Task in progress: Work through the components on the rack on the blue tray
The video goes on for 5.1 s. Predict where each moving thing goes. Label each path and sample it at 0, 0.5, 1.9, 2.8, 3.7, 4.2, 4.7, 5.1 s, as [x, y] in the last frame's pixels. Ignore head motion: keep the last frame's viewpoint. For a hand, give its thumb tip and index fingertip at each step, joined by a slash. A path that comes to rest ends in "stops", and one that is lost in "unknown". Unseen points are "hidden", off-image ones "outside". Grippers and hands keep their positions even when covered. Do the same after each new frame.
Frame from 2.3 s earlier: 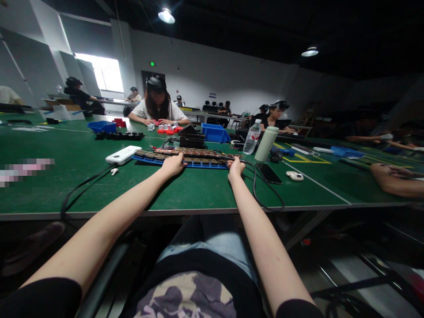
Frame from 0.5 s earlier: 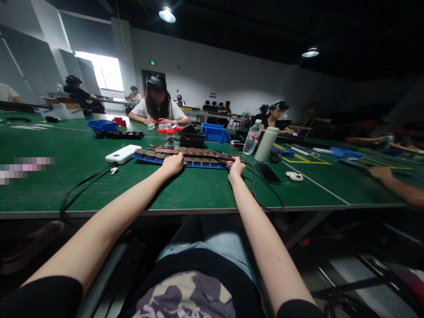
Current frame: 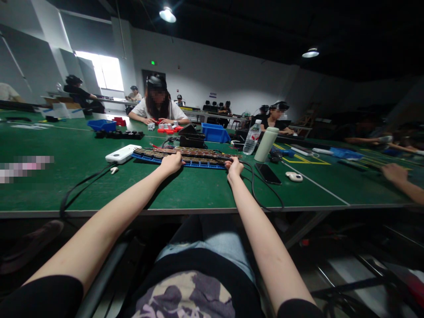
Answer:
left hand: [183, 163]/[179, 158] [181, 162]/[177, 156] [180, 163]/[177, 158] [180, 163]/[177, 159] [188, 165]/[187, 159] stops

